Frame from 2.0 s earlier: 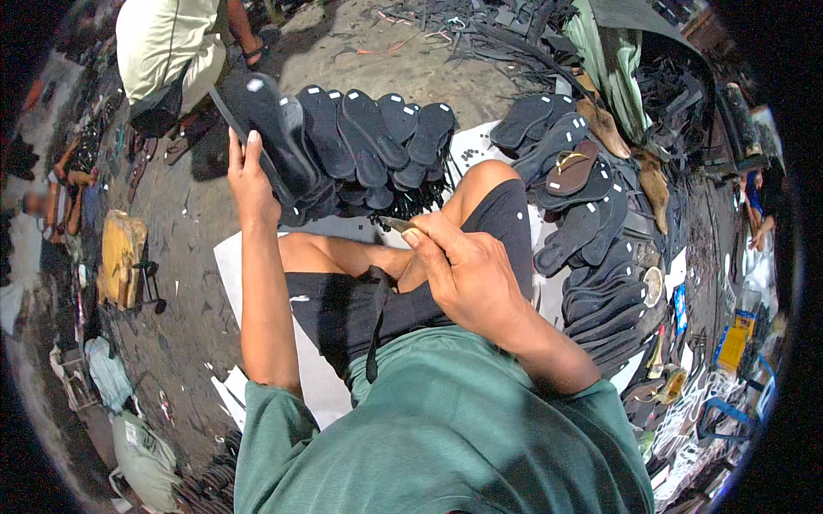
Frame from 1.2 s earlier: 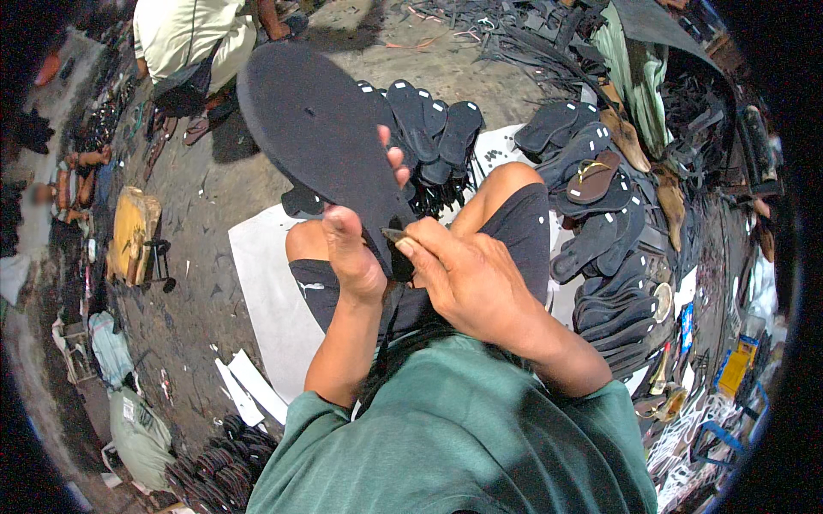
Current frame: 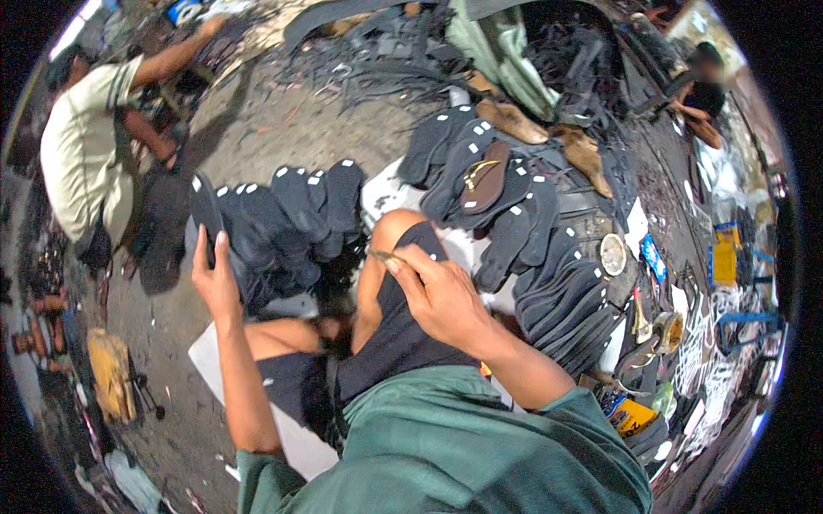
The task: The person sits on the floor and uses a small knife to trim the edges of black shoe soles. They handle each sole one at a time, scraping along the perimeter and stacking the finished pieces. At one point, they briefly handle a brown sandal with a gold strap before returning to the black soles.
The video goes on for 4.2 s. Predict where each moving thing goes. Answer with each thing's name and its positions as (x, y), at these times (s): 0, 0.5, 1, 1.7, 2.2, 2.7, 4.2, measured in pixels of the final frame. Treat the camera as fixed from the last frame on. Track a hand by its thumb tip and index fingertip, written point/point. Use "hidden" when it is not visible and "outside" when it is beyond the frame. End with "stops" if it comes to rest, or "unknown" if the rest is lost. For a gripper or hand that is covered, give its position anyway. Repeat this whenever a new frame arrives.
small trimming knife: (383, 257) (477, 264) (480, 268) (471, 282) (483, 290) (498, 299) (498, 299)
black shoe sole: (207, 221) (221, 248) stops
brown sandal with gold strap: (485, 179) (485, 179) (485, 179) (491, 168) (497, 189) (425, 299) (436, 307)
left hand: (219, 239)/(199, 231) (415, 155)/(391, 154) (441, 156)/(427, 154) (485, 187)/(466, 159) (472, 178)/(459, 179) (396, 320)/(396, 307) (426, 324)/(433, 271)
right hand: (394, 268)/(394, 263) (484, 267)/(482, 267) (485, 266)/(483, 269) (474, 281)/(475, 285) (489, 283)/(490, 275) (616, 386)/(605, 389) (608, 391)/(600, 396)

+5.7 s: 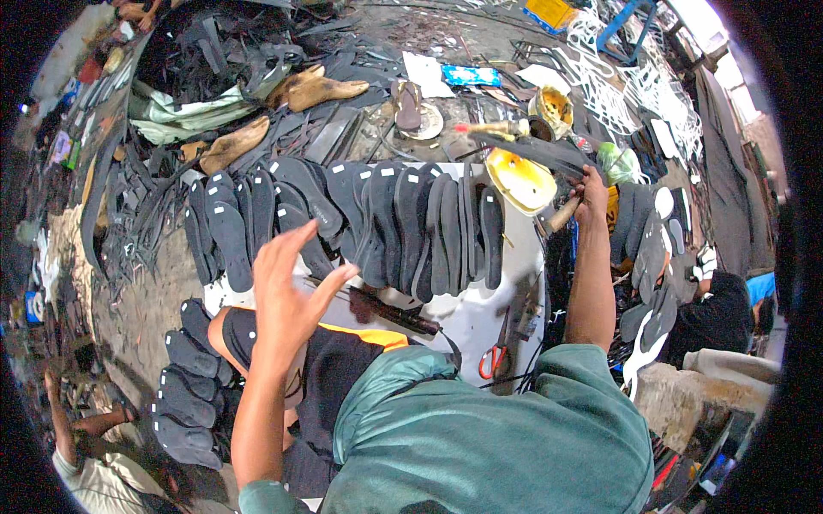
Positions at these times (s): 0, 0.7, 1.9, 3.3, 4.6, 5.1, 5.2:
brown sandal with gold strap: (294, 379) hidden (195, 361) (201, 374) (105, 378) (122, 352) (126, 353)
wooden-handled blade tool: (564, 212) (562, 171) hidden (580, 152) (280, 328) (294, 316) (280, 307)
black rectangular rubber sheet: (530, 150) (526, 119) (510, 121) (464, 157) stops
left hand: (345, 274)/(312, 226) (357, 257)/(337, 226) (169, 374)/(170, 342) (227, 398)/(242, 379) (197, 373)/(182, 346) (186, 362)/(194, 336) (186, 363)/(197, 337)
right hand: (582, 163)/(581, 171) (589, 141)/(577, 147) (548, 140)/(546, 136) (593, 82)/(591, 72) (232, 337)/(217, 331) (260, 344)/(216, 341) (253, 341)/(212, 344)

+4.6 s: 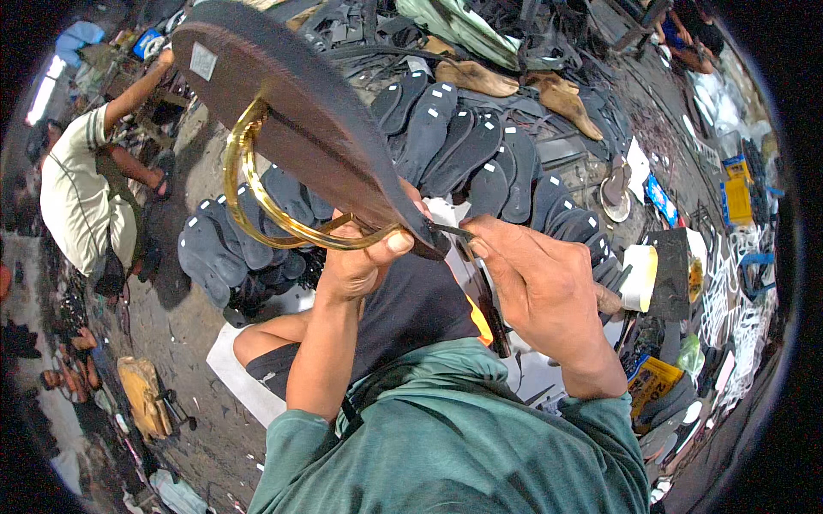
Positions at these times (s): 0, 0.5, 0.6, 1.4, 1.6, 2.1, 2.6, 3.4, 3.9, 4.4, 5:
brown sandal with gold strap: (309, 141) (372, 142) (378, 147) (388, 158) (335, 148) (297, 185) (274, 236) (266, 295) (279, 213) (379, 181) (372, 173)
wooden-handled blade tool: (602, 297) (612, 297) (622, 286) (632, 269) (624, 296) (618, 288) (613, 301) (617, 298) (628, 298) (613, 272) (619, 273)
left hand: (407, 241)/(393, 197) (392, 218)/(397, 198) (389, 218)/(398, 201) (395, 234)/(395, 182) (398, 247)/(390, 211) (396, 257)/(381, 225) (356, 280)/(346, 233) (375, 298)/(364, 251) (383, 274)/(378, 234) (349, 222)/(389, 209) (363, 216)/(393, 210)
right hand: (486, 248)/(477, 229) (492, 272)/(465, 235) (497, 266)/(466, 235) (509, 298)/(464, 255) (499, 271)/(470, 238) (489, 279)/(460, 234) (478, 286)/(452, 254) (488, 310)/(455, 270) (494, 300)/(463, 259) (489, 277)/(446, 242) (492, 297)/(442, 258)

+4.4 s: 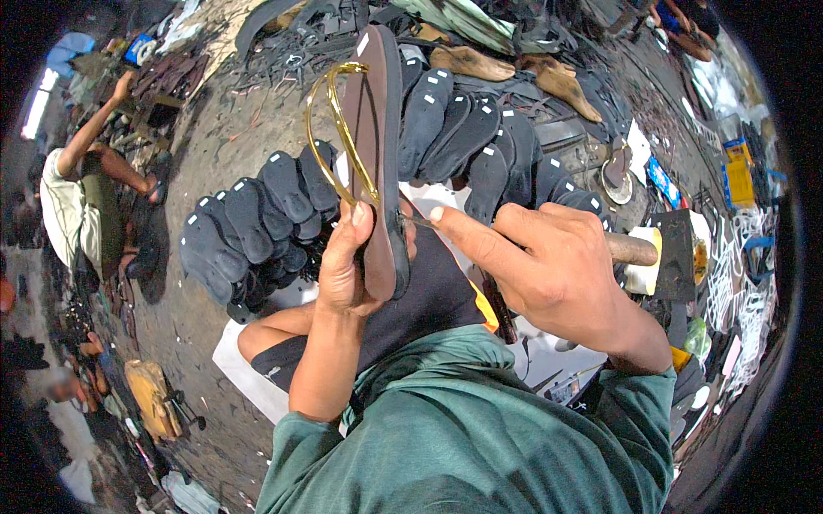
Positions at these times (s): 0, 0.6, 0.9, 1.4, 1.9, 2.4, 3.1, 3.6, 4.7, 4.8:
brown sandal with gold strap: (375, 164) (367, 156) (365, 156) (334, 137) (406, 134) (334, 138) (376, 159) (382, 159) (249, 169) (249, 169)
wooden-handled blade tool: (620, 248) (626, 248) (633, 241) (637, 269) (641, 269) (628, 263) (637, 223) (631, 222) (632, 271) (632, 270)
left hand: (346, 206)/(386, 193) (360, 199)/(391, 193) (359, 201)/(386, 192) (372, 231)/(376, 198) (403, 258)/(394, 223) (367, 219)/(371, 189) (370, 212)/(393, 199) (383, 212)/(389, 178) (379, 258)/(366, 215) (381, 259)/(367, 215)
right hand: (491, 257)/(446, 221) (495, 278)/(442, 238) (506, 276)/(455, 239) (506, 254)/(480, 223) (516, 257)/(492, 240) (500, 276)/(463, 238) (494, 268)/(450, 234) (498, 275)/(449, 249) (498, 261)/(463, 229) (498, 261)/(461, 230)

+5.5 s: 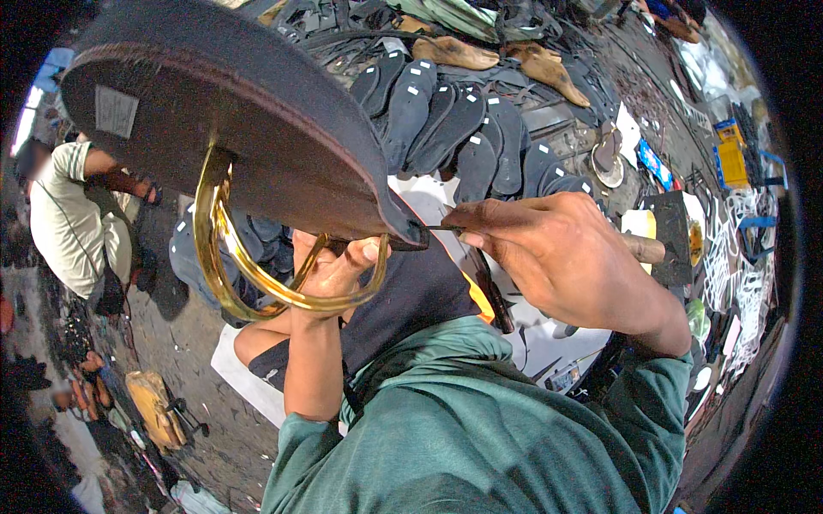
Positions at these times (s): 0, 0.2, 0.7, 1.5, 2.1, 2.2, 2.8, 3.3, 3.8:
brown sandal with gold strap: (251, 148) (253, 143) (258, 143) (282, 126) (283, 150) (293, 144) (299, 148) (298, 150) (322, 148)
black rectangular rubber sheet: (669, 238) (669, 238) (669, 238) (669, 238) (669, 238) (680, 214) (669, 236) (647, 229) (647, 239)
left hand: (377, 248)/(366, 212) (382, 246)/(369, 209) (381, 247)/(360, 205) (386, 247)/(364, 198) (318, 203)/(323, 179) (313, 194)/(326, 176) (317, 198)/(326, 185) (320, 199)/(324, 191) (338, 199)/(344, 189)
right hand: (495, 240)/(465, 223) (498, 237)/(467, 218) (506, 236)/(476, 226) (485, 237)/(481, 231) (648, 173)/(637, 169) (685, 210)/(678, 207) (678, 274)/(683, 280) (624, 254)/(633, 257) (659, 258)/(659, 268)

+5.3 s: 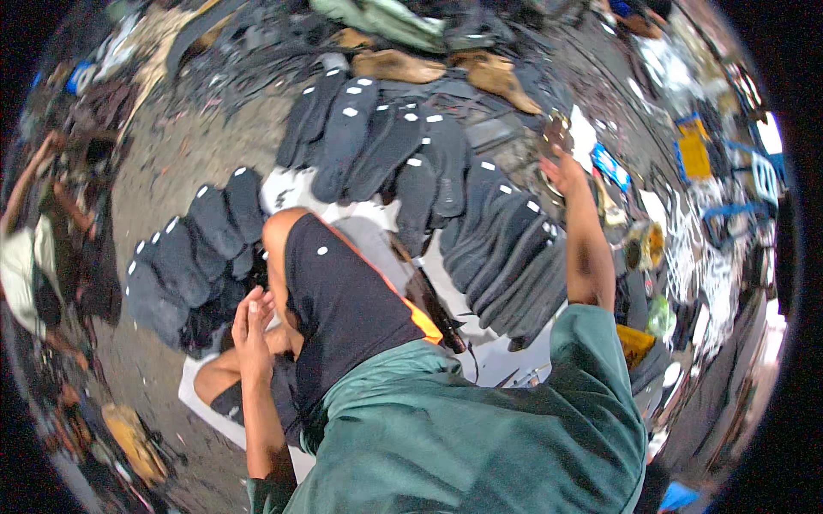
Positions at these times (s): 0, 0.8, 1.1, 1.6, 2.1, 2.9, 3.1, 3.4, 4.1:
stack of black shoe soles: (309, 118) (309, 118) (309, 125) (297, 134) (311, 135) (379, 127) (366, 107) (331, 125) (328, 129)
left hand: (252, 302)/(260, 289) (235, 376)/(224, 378) (238, 384)/(228, 385) (236, 376)/(228, 380) (235, 374)/(229, 377) (232, 372)/(229, 376) (231, 371)/(226, 376) (230, 375)/(226, 379) (228, 363)/(223, 366)
right hand: (554, 144)/(553, 151) (317, 167)/(339, 143) (296, 116)/(341, 101) (291, 132)/(330, 118) (303, 131)/(332, 121) (371, 129)/(402, 117) (356, 99)/(376, 91) (323, 119)/(361, 121) (316, 128)/(350, 119)

